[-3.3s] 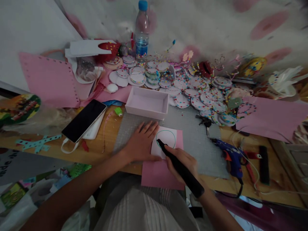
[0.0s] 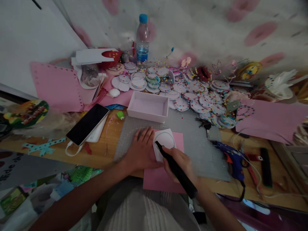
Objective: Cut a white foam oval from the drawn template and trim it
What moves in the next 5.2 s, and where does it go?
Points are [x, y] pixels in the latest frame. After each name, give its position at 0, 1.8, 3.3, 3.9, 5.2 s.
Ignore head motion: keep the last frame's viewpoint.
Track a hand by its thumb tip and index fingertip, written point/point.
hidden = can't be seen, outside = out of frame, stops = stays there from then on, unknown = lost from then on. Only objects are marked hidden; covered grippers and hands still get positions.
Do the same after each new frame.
white foam square with green oval outline: [164, 143] [161, 146] [153, 148] [153, 148] [158, 143]
large black utility knife: [177, 170] hidden [184, 154] [187, 160] [180, 153]
left hand: [163, 163]/[155, 132] [148, 145]/[168, 136] [154, 157]/[159, 129] [154, 157]/[159, 128] [162, 158]/[154, 134]

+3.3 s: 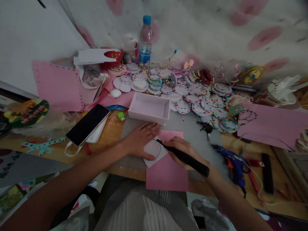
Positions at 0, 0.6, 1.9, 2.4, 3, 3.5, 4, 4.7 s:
white foam square with green oval outline: [153, 151] [153, 150] [159, 146] [159, 150] [163, 148] stops
large black utility knife: [185, 158] [188, 165] [180, 156] [188, 157] [199, 156] [198, 154] [197, 157] [199, 167]
left hand: [154, 160]/[160, 131] [154, 160]/[159, 131] [163, 161]/[155, 136] [159, 164]/[156, 138] [162, 162]/[165, 133] stops
right hand: [171, 152]/[162, 145] [173, 157]/[164, 149] [173, 147]/[174, 134] [178, 148]/[181, 135] [182, 148]/[176, 141] [182, 147]/[174, 141] [181, 148]/[172, 143] [183, 156]/[175, 148]

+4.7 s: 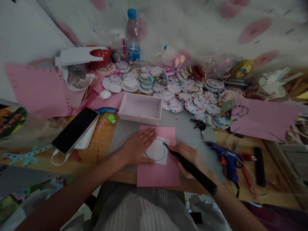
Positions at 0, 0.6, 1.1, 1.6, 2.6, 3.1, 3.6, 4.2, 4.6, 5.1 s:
large black utility knife: [192, 169] [189, 179] [199, 171] [199, 171] [200, 172] [194, 165] [191, 167] [188, 169] [181, 179] [190, 184]
left hand: [156, 164]/[158, 135] [156, 164]/[157, 135] [154, 162]/[155, 135] [153, 161]/[156, 135] [154, 160]/[160, 141] [153, 159]/[160, 141] [154, 158]/[160, 139] stops
right hand: [176, 158]/[167, 150] [177, 164]/[175, 155] [186, 159]/[184, 150] unknown

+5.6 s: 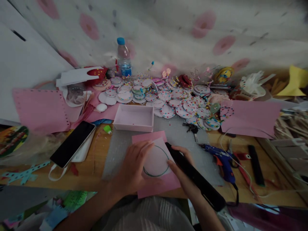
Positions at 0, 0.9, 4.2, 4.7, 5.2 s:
white foam square with green oval outline: [156, 160] [152, 176] [158, 162] [150, 155] [150, 155]
large black utility knife: [195, 177] [197, 167] [209, 175] [206, 169] [190, 163]
left hand: [160, 178]/[153, 144] [147, 169]/[145, 167] [153, 155]/[151, 159] [144, 155]/[143, 148] [156, 174]/[156, 140]
right hand: [170, 158]/[173, 149] [171, 163]/[171, 147] [186, 153]/[186, 143] [187, 151]/[186, 142] [171, 154]/[166, 148]

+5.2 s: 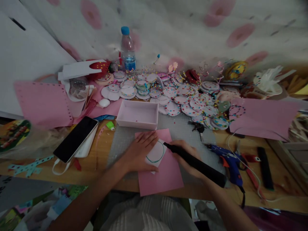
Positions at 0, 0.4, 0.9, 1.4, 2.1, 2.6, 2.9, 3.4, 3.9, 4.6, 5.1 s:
white foam square with green oval outline: [154, 153] [154, 152] [154, 152] [154, 153] [155, 154] [155, 155] [155, 154] hidden hidden [154, 154] [151, 170]
large black utility knife: [196, 164] [190, 159] [190, 155] [189, 159] [188, 167] [187, 178] [184, 182] [181, 188] [178, 193] [198, 190] [183, 164]
right hand: [175, 153]/[171, 147] [172, 151]/[165, 146] [172, 150]/[165, 145] [173, 152]/[165, 147] [172, 156]/[168, 151] [170, 160]/[168, 154] [170, 163]/[169, 156] [167, 165]/[168, 158] [164, 169]/[167, 161] [185, 164]/[189, 154] [184, 151]/[178, 142]

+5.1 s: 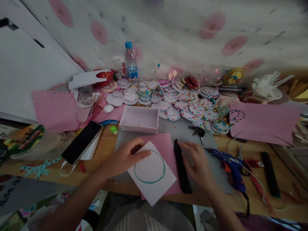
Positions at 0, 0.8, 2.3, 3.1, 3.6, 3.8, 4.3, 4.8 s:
white foam square with green oval outline: [152, 172] [158, 201] [167, 195] [168, 200] [167, 184] [167, 186] [166, 172] [158, 170]
large black utility knife: [182, 167] [177, 152] stops
left hand: [152, 150]/[145, 154] [151, 180]/[153, 172] [152, 163]/[145, 176] [159, 174]/[154, 185] [152, 163]/[155, 173] [152, 172]/[157, 181] [155, 175]/[154, 187] [150, 171]/[146, 178]
right hand: [184, 155]/[178, 145] [170, 172]/[177, 187] [171, 177]/[166, 171] [170, 180]/[166, 174] [171, 169]/[169, 166] [172, 171]/[169, 167] [172, 162]/[170, 159] unknown

